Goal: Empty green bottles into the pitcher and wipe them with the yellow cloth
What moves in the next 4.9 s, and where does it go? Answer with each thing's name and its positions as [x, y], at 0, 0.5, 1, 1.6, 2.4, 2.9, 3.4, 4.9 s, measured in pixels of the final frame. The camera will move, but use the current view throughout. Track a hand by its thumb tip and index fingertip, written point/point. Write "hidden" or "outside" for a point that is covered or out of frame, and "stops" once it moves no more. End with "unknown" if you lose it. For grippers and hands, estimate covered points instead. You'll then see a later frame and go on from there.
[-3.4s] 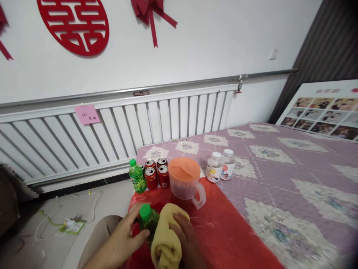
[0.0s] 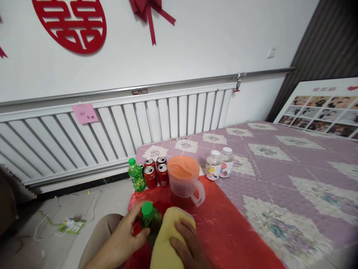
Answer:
yellow cloth: [169, 238] [168, 240] [168, 238] [168, 234] [166, 233] [165, 243] [160, 235] [168, 228]
left hand: [146, 228]/[151, 202] [147, 230]/[151, 202] [151, 231]/[154, 206] [152, 236]/[152, 209] [150, 234]/[153, 206] [144, 226]/[146, 204] [145, 226]/[146, 201] [149, 234]/[156, 205]
right hand: [170, 257]/[170, 244] [165, 253]/[169, 234] unknown

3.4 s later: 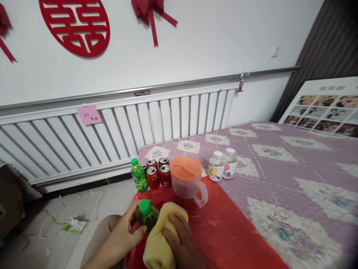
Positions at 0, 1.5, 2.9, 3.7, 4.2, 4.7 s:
yellow cloth: [163, 236] [170, 229] [167, 238] [169, 231] [169, 230] [169, 243]
left hand: [148, 226]/[148, 202] [152, 234]/[158, 205] [151, 221]/[149, 200] [150, 228]/[155, 203] stops
right hand: [165, 244]/[164, 232] [166, 243]/[172, 222] [166, 251]/[169, 233] [171, 238]/[169, 226] [169, 229]/[171, 216] [170, 249]/[171, 237]

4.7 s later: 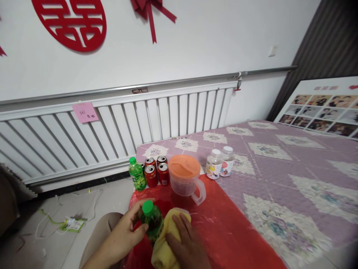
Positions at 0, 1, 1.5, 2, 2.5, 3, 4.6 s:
green tea bottle with green cap: [153, 221] [147, 216] [149, 218] [146, 217] [149, 217] [150, 218] [150, 222]
yellow cloth: [168, 240] [164, 232] [167, 233] [160, 232] [165, 234] [165, 234] [166, 231]
left hand: [149, 224]/[152, 200] [149, 221]/[145, 200] [147, 221]/[148, 198] [151, 227]/[151, 202] [147, 224]/[148, 201] [147, 224]/[148, 201] [148, 234]/[156, 204]
right hand: [168, 246]/[170, 234] [170, 242]/[168, 231] [174, 227]/[169, 221] [162, 248]/[160, 243] [167, 236]/[167, 227] [168, 247]/[167, 235] [169, 246]/[167, 239]

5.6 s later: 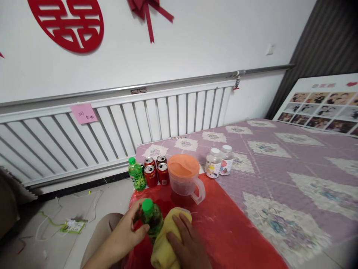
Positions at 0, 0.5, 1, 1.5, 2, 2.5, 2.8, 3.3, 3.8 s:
yellow cloth: [168, 238] [165, 237] [168, 232] [171, 227] [165, 239] [167, 235] [168, 232] [166, 235] [170, 230]
left hand: [148, 224]/[150, 199] [149, 223]/[149, 200] [149, 227]/[152, 198] [147, 232]/[155, 201] [151, 220]/[150, 196] [147, 231]/[153, 201] [150, 222]/[152, 197] [149, 222]/[148, 196] [147, 238]/[157, 204]

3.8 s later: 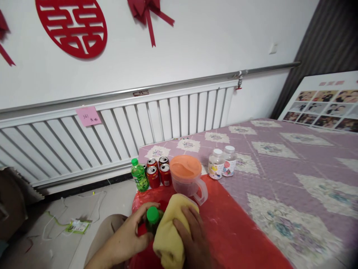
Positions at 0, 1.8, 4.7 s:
green tea bottle with green cap: [153, 223] [154, 221] [157, 233]
left hand: [150, 238]/[159, 204] [158, 232]/[157, 203] [150, 245]/[163, 210]
right hand: [174, 239]/[175, 224] [173, 245]/[174, 230] [188, 229]/[182, 215]

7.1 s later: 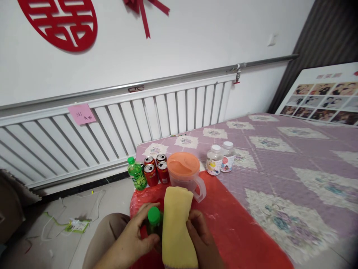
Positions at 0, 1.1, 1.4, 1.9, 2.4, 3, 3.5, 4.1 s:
green tea bottle with green cap: [155, 228] [153, 228] [150, 229] stops
yellow cloth: [178, 227] [180, 240] [176, 221] [175, 241] [169, 231] [170, 232] [172, 245] [169, 233]
left hand: [153, 236]/[158, 205] [150, 233]/[157, 207] [143, 230]/[157, 211] [142, 229]/[155, 210] [147, 227]/[150, 206] [151, 226]/[151, 206] [146, 229]/[150, 205] [146, 230]/[150, 205]
right hand: [186, 218]/[186, 222] [181, 248]/[185, 228] [178, 232]/[185, 210] [175, 249]/[182, 230] [171, 241]/[178, 219] [173, 244]/[179, 219] [175, 253]/[178, 232] [173, 245]/[176, 222]

